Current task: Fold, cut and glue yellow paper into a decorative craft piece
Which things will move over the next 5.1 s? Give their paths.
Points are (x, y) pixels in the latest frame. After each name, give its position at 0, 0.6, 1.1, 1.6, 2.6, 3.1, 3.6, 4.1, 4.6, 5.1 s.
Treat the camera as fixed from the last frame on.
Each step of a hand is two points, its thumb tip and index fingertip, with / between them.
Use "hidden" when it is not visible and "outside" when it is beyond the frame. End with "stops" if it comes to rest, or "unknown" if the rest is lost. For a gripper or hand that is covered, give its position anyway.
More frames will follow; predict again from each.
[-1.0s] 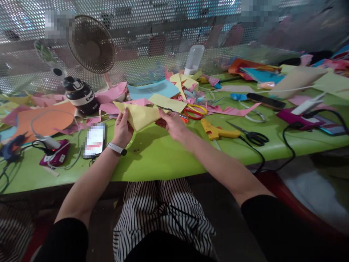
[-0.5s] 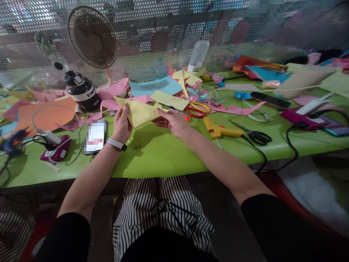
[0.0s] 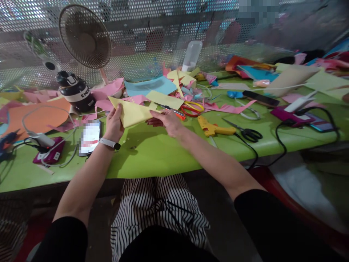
folded yellow paper: (133, 114) (134, 98) (128, 102) (129, 100) (133, 100) (131, 101) (132, 102) (129, 100) (139, 103) (130, 101)
left hand: (122, 102)/(123, 105) (149, 120)/(148, 114) (145, 115)/(144, 116) (141, 112)/(141, 114) (130, 109)/(129, 111) (134, 110)/(131, 111) (134, 109)/(130, 110) (130, 107)/(127, 109) (141, 111)/(139, 112) (131, 107)/(128, 108)
right hand: (148, 111)/(148, 117) (153, 108)/(152, 111) (149, 112)/(146, 114) (149, 111)/(146, 114) (151, 110)/(149, 111) (151, 110)/(150, 111) (151, 109)/(149, 111) (154, 104)/(147, 113) (142, 117)/(143, 116) (155, 108)/(152, 112)

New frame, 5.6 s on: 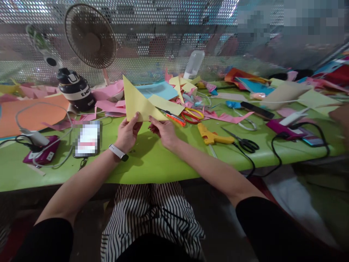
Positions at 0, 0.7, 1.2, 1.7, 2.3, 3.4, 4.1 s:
folded yellow paper: (138, 105) (139, 105) (141, 103) (141, 103) (145, 107) (146, 109) (143, 108)
left hand: (140, 114)/(136, 114) (150, 120)/(149, 121) (144, 117)/(143, 119) (144, 116)/(142, 119) (144, 120)/(139, 117) (147, 123)/(143, 118) (144, 121)/(140, 117)

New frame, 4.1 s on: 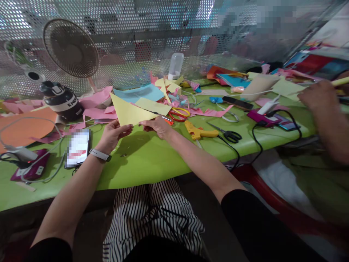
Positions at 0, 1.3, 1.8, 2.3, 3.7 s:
folded yellow paper: (129, 114) (121, 109) (121, 111) (128, 106) (141, 130)
left hand: (131, 126)/(128, 122) (127, 122)/(123, 120) (131, 125)/(125, 120) (129, 125)/(119, 108) (136, 148)/(146, 147)
right hand: (139, 123)/(142, 125) (156, 103)/(157, 104) (141, 114)/(144, 118) (147, 110)/(152, 115) (144, 128)/(147, 129)

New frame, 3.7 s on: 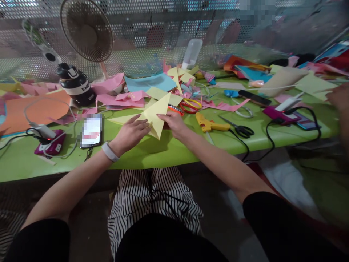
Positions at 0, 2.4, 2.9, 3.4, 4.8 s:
folded yellow paper: (152, 116) (136, 114) (134, 120) (133, 120) (129, 107)
scissors with red and yellow handles: (188, 105) (189, 104) (187, 91) (215, 85) (179, 98)
left hand: (146, 134)/(155, 134) (134, 109)/(134, 107) (134, 108)/(134, 108) (133, 110)/(132, 105) (133, 112)/(136, 110)
right hand: (155, 115)/(157, 117) (187, 106)/(189, 104) (187, 94)/(190, 87) (201, 86)/(213, 91) (156, 106)/(166, 109)

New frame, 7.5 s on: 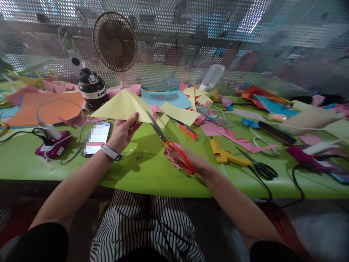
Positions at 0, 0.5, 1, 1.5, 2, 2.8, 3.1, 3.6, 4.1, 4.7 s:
folded yellow paper: (125, 106) (125, 106) (125, 107) (125, 107) (125, 108) (126, 109) (127, 109) (131, 112) stops
left hand: (138, 114)/(136, 116) (138, 114)/(135, 115) (138, 115)/(135, 114) (139, 115)/(136, 115) (139, 115)/(136, 117) (141, 117)/(139, 120) (142, 117)/(140, 119) (145, 119)/(143, 121) stops
right hand: (162, 150)/(166, 155) (170, 145)/(166, 156) (168, 145)/(165, 156) (168, 145)/(166, 156) (162, 147)/(165, 157) (165, 145)/(164, 155) stops

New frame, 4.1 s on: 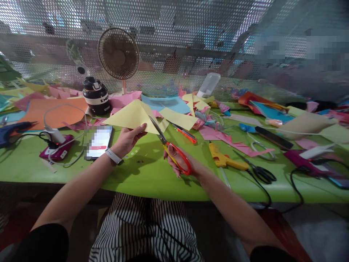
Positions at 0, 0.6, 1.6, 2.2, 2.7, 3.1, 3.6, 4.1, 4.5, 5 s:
folded yellow paper: (135, 117) (135, 117) (137, 120) (139, 121) (140, 123) (142, 124) (142, 125) (135, 119) (126, 116) (137, 124)
scissors with red and yellow handles: (167, 146) (167, 145) (167, 147) (167, 146) (168, 146) (168, 145) (168, 145) (167, 147) (173, 135) (176, 134)
left hand: (147, 125)/(144, 126) (146, 126)/(144, 126) (136, 116)/(135, 116) (138, 117)/(137, 117) (140, 118)/(139, 118) (142, 120)/(142, 119) (143, 120)/(142, 119) (136, 116)/(135, 117) (130, 112)/(127, 110) (143, 125)/(139, 120)
right hand: (163, 146)/(164, 158) (164, 146)/(164, 157) (163, 149)/(163, 158) (163, 148)/(164, 157) (164, 147)/(163, 158) (165, 146)/(164, 157) (163, 147)/(164, 157) (162, 150)/(162, 158) (168, 139)/(177, 142) (178, 128)/(175, 122)

